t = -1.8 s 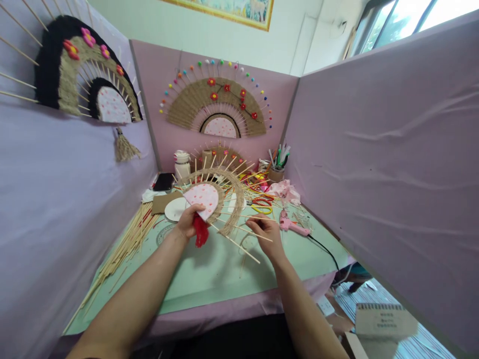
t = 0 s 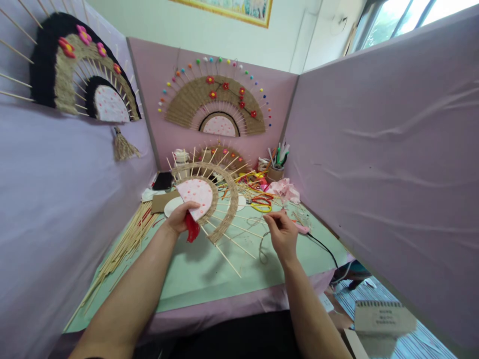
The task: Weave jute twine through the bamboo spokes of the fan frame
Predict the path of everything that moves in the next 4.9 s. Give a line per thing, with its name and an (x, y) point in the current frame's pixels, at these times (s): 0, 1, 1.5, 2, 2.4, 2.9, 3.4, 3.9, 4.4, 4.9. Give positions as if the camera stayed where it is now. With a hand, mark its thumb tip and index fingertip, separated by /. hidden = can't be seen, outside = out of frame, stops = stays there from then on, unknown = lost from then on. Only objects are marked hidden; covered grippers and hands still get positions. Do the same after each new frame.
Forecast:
bamboo-spoke fan frame with pink center and red tassel: (205, 188) (207, 187) (208, 187) (211, 193) (214, 197) (210, 196) (211, 200) (219, 208) (220, 205) (223, 206)
strand of jute twine: (264, 221) (240, 240) (239, 246) (248, 230) (262, 223) (270, 220) (266, 219) (256, 221) (260, 221) (261, 220)
left hand: (199, 207)/(206, 196) (209, 203)/(211, 197) (209, 204)/(212, 199) (201, 208)/(212, 199) (201, 215)/(216, 204) (195, 215)/(209, 203) (192, 219)/(208, 206) (198, 226)/(217, 213) (206, 217)/(214, 210) (211, 201)/(212, 197)
right hand: (266, 215)/(266, 219) (241, 222)/(238, 224) (234, 226)/(234, 227) (250, 220)/(247, 226) (264, 217)/(261, 219) (274, 217)/(276, 220) (270, 216)/(269, 219) (257, 216)/(257, 219) (262, 215)/(262, 218) (264, 217)/(265, 220)

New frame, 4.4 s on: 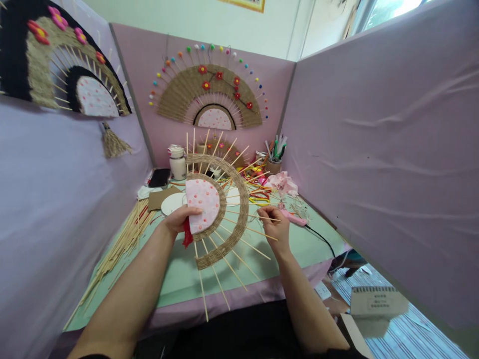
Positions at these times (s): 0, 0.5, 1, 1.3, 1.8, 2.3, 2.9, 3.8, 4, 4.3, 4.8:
bamboo-spoke fan frame with pink center and red tassel: (216, 200) (220, 201) (213, 208) (214, 209) (216, 218) (207, 220) (209, 225) (183, 208) (161, 197) (161, 196) (206, 223)
strand of jute twine: (257, 214) (259, 214) (265, 214) (264, 211) (258, 214) (258, 214) (264, 212) (244, 211) (253, 210) (265, 208) (255, 232)
left hand: (202, 213)/(211, 205) (207, 197)/(208, 192) (203, 201)/(204, 196) (204, 202)/(207, 198) (209, 206)/(212, 200) (198, 210)/(202, 206) (200, 215)/(205, 210) (185, 198)/(195, 197) (172, 191)/(179, 186) (173, 191)/(183, 188) (201, 209)/(204, 207)
right hand: (259, 209)/(259, 211) (262, 211)/(262, 213) (269, 212)/(270, 213) (268, 208)/(269, 213) (259, 211)/(259, 214) (260, 212)/(260, 215) (268, 209)/(268, 213) (254, 210)/(246, 214) (259, 209)/(255, 211) (268, 207)/(267, 210) (269, 248)/(262, 219)

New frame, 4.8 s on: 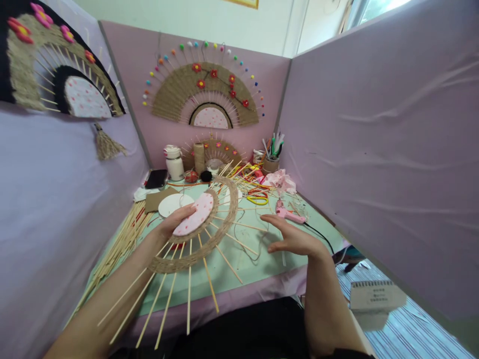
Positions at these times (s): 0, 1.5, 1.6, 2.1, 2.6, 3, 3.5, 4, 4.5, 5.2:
bamboo-spoke fan frame with pink center and red tassel: (204, 223) (210, 237) (209, 238) (199, 228) (190, 218) (196, 184) (201, 184) (170, 179) (185, 183) (185, 182)
strand of jute twine: (253, 231) (274, 214) (272, 214) (250, 212) (238, 226) (217, 235) (223, 232) (234, 217) (261, 214) (252, 219)
left hand: (198, 210)/(202, 208) (204, 221)/(209, 213) (203, 221)/(210, 213) unknown
right hand: (268, 247)/(260, 218) (282, 207)/(285, 204) (276, 207)/(280, 204) (251, 207)/(253, 207) (238, 208)/(239, 211) (227, 215)/(229, 219) (223, 215)/(228, 222) (237, 219)/(233, 220) (266, 218)/(262, 215) (259, 225)/(252, 221)

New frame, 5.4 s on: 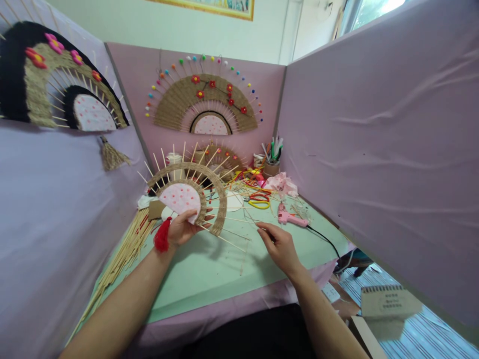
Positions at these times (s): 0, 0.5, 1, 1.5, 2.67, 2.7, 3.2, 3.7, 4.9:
bamboo-spoke fan frame with pink center and red tassel: (187, 189) (194, 188) (214, 192) (203, 187) (191, 184) (191, 184) (196, 186) (210, 192) (200, 191)
strand of jute twine: (255, 224) (244, 228) (242, 232) (242, 235) (254, 234) (253, 234) (233, 244) (240, 239) (272, 227)
left hand: (197, 212)/(205, 206) (204, 209)/(212, 200) (222, 207)/(224, 200) (213, 207)/(217, 200) (205, 203)/(208, 196) (205, 203)/(208, 196) (210, 204)/(213, 198) (216, 209)/(222, 202) (215, 215)/(226, 207)
right hand: (259, 231)/(255, 225) (249, 235)/(242, 231) (246, 236)/(238, 232) (245, 239)/(237, 231) (261, 241)/(255, 238) (260, 242)/(253, 238) (235, 254)/(227, 251) (241, 240)/(237, 244) (275, 226)/(277, 232)

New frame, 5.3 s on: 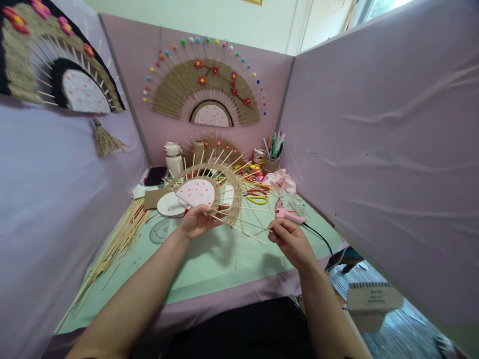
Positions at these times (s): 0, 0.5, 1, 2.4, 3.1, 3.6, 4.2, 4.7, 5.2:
bamboo-spoke fan frame with pink center and red tassel: (203, 183) (220, 192) (220, 192) (215, 191) (210, 178) (208, 179) (212, 189) (185, 177) (180, 181)
strand of jute twine: (267, 228) (256, 223) (260, 223) (258, 225) (249, 216) (257, 219) (235, 199) (232, 171) (238, 156)
left hand: (212, 210)/(224, 206) (224, 221)/(235, 218) (219, 225)/(233, 223) (204, 224)/(223, 222) (204, 204)/(206, 197) (198, 199)/(200, 196) (194, 189)/(205, 195) (174, 186)/(178, 191) (172, 188)/(175, 194)
right hand: (273, 225)/(270, 229) (248, 221)/(246, 225) (262, 221)/(259, 223) (258, 224)/(258, 228) (251, 215)/(253, 218) (259, 219)/(259, 216) (236, 197)/(236, 197) (230, 164)/(234, 173) (241, 121)/(232, 135)

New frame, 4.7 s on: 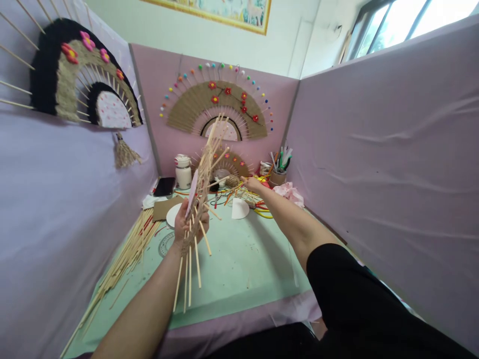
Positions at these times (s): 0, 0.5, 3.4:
strand of jute twine: (241, 183) (247, 169) hidden
right hand: (240, 177)/(242, 185) (251, 136)/(242, 149) unknown

